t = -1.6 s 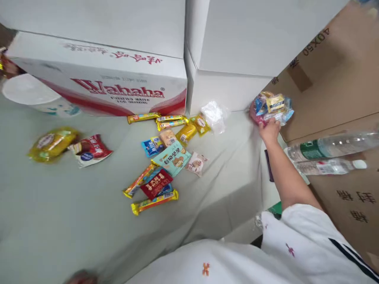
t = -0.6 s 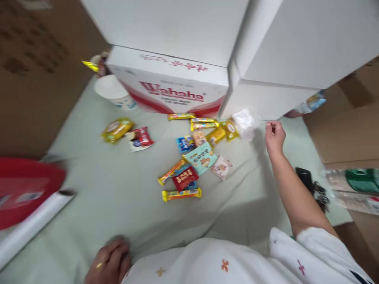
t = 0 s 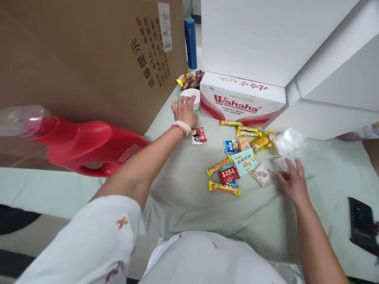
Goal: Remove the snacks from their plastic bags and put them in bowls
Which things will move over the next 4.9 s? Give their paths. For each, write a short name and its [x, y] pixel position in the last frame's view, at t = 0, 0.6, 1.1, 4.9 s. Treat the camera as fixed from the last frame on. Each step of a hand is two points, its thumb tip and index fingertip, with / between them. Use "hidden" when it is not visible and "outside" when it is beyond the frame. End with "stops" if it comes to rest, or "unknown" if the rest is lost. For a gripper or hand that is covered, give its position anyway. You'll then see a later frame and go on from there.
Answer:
white paper cup with blue print: [191, 99] [214, 175] [206, 179] [354, 147]
left hand: [195, 111]/[193, 107] [205, 190]/[214, 190] [194, 192]/[203, 187] [194, 102]/[195, 102]
right hand: [276, 173]/[283, 160] [248, 202]/[238, 192] [207, 184]/[205, 184] unknown

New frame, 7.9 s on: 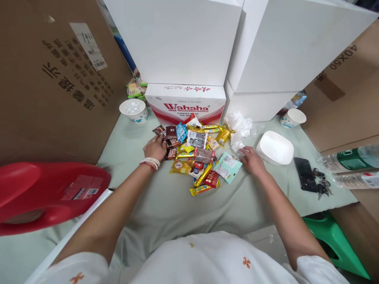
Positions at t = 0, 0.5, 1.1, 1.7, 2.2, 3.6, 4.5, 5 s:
clear plastic wrap sheet: [239, 148] [232, 170] [211, 189] [209, 181] [202, 194] [199, 206] [204, 210] [202, 212]
left hand: [168, 139]/[164, 135] [198, 189]/[197, 189] [189, 182]/[188, 189] [170, 197]/[168, 197] [200, 207]/[197, 208] [185, 213]/[181, 215] [208, 206]/[204, 202] [181, 208]/[178, 208]
right hand: [244, 157]/[240, 151] [238, 172]/[239, 174] [236, 186]/[237, 191] [236, 182]/[239, 168] [201, 193]/[204, 194] [211, 197]/[213, 197] [212, 203]/[211, 196] [223, 201]/[221, 198]

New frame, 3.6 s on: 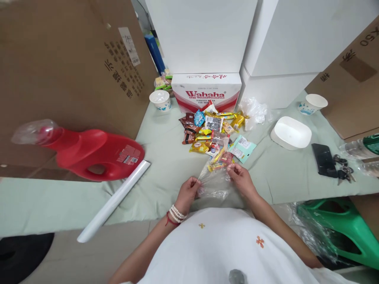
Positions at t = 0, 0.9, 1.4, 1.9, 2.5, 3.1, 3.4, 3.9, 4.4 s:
clear plastic wrap sheet: [214, 177] [219, 179] [217, 181] [213, 184] [214, 186] [204, 184] [211, 187] [210, 195] [215, 190]
left hand: [203, 181]/[199, 184] [223, 175]/[219, 172] [200, 173]/[197, 175] [198, 183]/[194, 181] [199, 176]/[200, 181] [169, 178]/[168, 180] [192, 199]/[195, 188] [176, 205]/[186, 200] [198, 195]/[200, 179]
right hand: [225, 168]/[227, 171] [226, 172]/[225, 169] [236, 172]/[234, 172] [225, 179]/[225, 176] [230, 170]/[231, 174] [233, 157]/[232, 158] [231, 181]/[228, 168] [249, 202]/[242, 198] [240, 211]/[232, 199]

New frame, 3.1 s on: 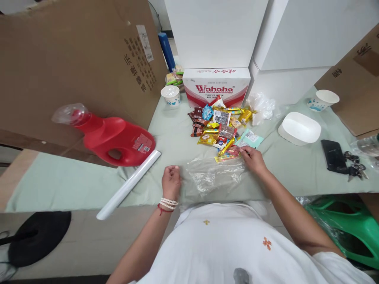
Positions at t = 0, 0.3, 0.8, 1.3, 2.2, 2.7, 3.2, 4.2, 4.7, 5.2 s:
yellow wrapped cake: [207, 140] [207, 140] [207, 140] [207, 140] [218, 172] [217, 172] [218, 175] [219, 173] [215, 173] [217, 171]
clear plastic wrap sheet: [212, 174] [218, 176] [218, 183] [222, 180] [219, 181] [213, 182] [213, 180] [213, 170] [212, 174] [219, 171]
left hand: [179, 166]/[178, 169] [200, 186]/[203, 176] [185, 191]/[194, 187] [205, 185]/[207, 170] [206, 181]/[206, 165] [199, 184]/[201, 168] [192, 195]/[196, 196] [210, 180]/[218, 174] [179, 167]/[183, 167] [212, 170]/[217, 174]
right hand: [241, 149]/[239, 151] [238, 170]/[236, 159] [256, 193]/[249, 188] [247, 202]/[239, 190] [224, 168]/[224, 162] [221, 177]/[215, 167] [239, 199]/[234, 199] [218, 164]/[217, 165] [222, 179]/[212, 179] [221, 182]/[213, 179]

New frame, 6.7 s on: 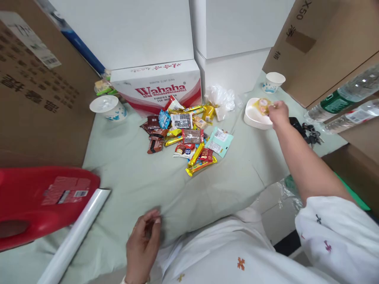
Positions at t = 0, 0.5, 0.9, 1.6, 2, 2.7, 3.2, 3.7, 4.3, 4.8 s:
yellow wrapped cake: [262, 106] [255, 115] stops
clear plastic wrap sheet: [262, 106] [255, 115] stops
clear plastic wrap sheet: [221, 113] [221, 112] [229, 136] [206, 176] [201, 183] [199, 183] [194, 185] [194, 183] [188, 194] [186, 196]
mint green snack packet: [219, 141] [219, 141] [220, 148] [234, 154] stops
left hand: [161, 217]/[159, 211] [160, 221]/[163, 217] [168, 221]/[172, 219] [200, 182]/[197, 184] [195, 188]/[191, 188] [185, 179]/[187, 179] [177, 178]/[177, 182] [178, 178]/[178, 181] [161, 197]/[159, 198] [146, 207]/[162, 218]
right hand: [269, 107]/[270, 107] [227, 113]/[229, 114] [226, 139]/[229, 139] [223, 170]/[224, 170] [212, 176]/[212, 172] [216, 169]/[218, 172] [207, 181]/[205, 168] [190, 195]/[190, 195] [214, 166]/[220, 171] [207, 163]/[213, 164]

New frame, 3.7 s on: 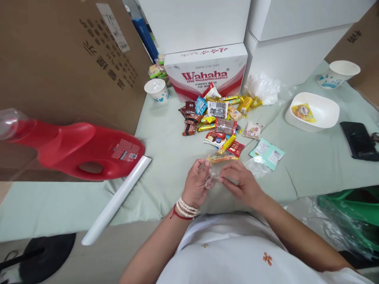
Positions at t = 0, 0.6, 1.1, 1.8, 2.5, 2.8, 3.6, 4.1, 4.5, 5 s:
clear plastic wrap sheet: [228, 169] [221, 179] [217, 180] [222, 168] [215, 168] [217, 173] [212, 182] [239, 179] [250, 179] [254, 190]
left hand: [211, 161]/[208, 165] [193, 174]/[189, 175] [180, 179]/[189, 193] [217, 168]/[216, 170] [193, 176]/[187, 180] [193, 170]/[190, 177] [182, 181]/[171, 173] [191, 197]/[197, 197] [216, 189]/[228, 184] [224, 174]/[223, 179]
right hand: [220, 180]/[219, 181] [248, 158]/[252, 166] [240, 153]/[244, 157] [269, 149]/[254, 155] [238, 160]/[242, 167] [239, 160]/[239, 166] [234, 172]/[235, 170] [259, 168]/[260, 165] [256, 160]/[255, 156] [238, 185]/[235, 167]

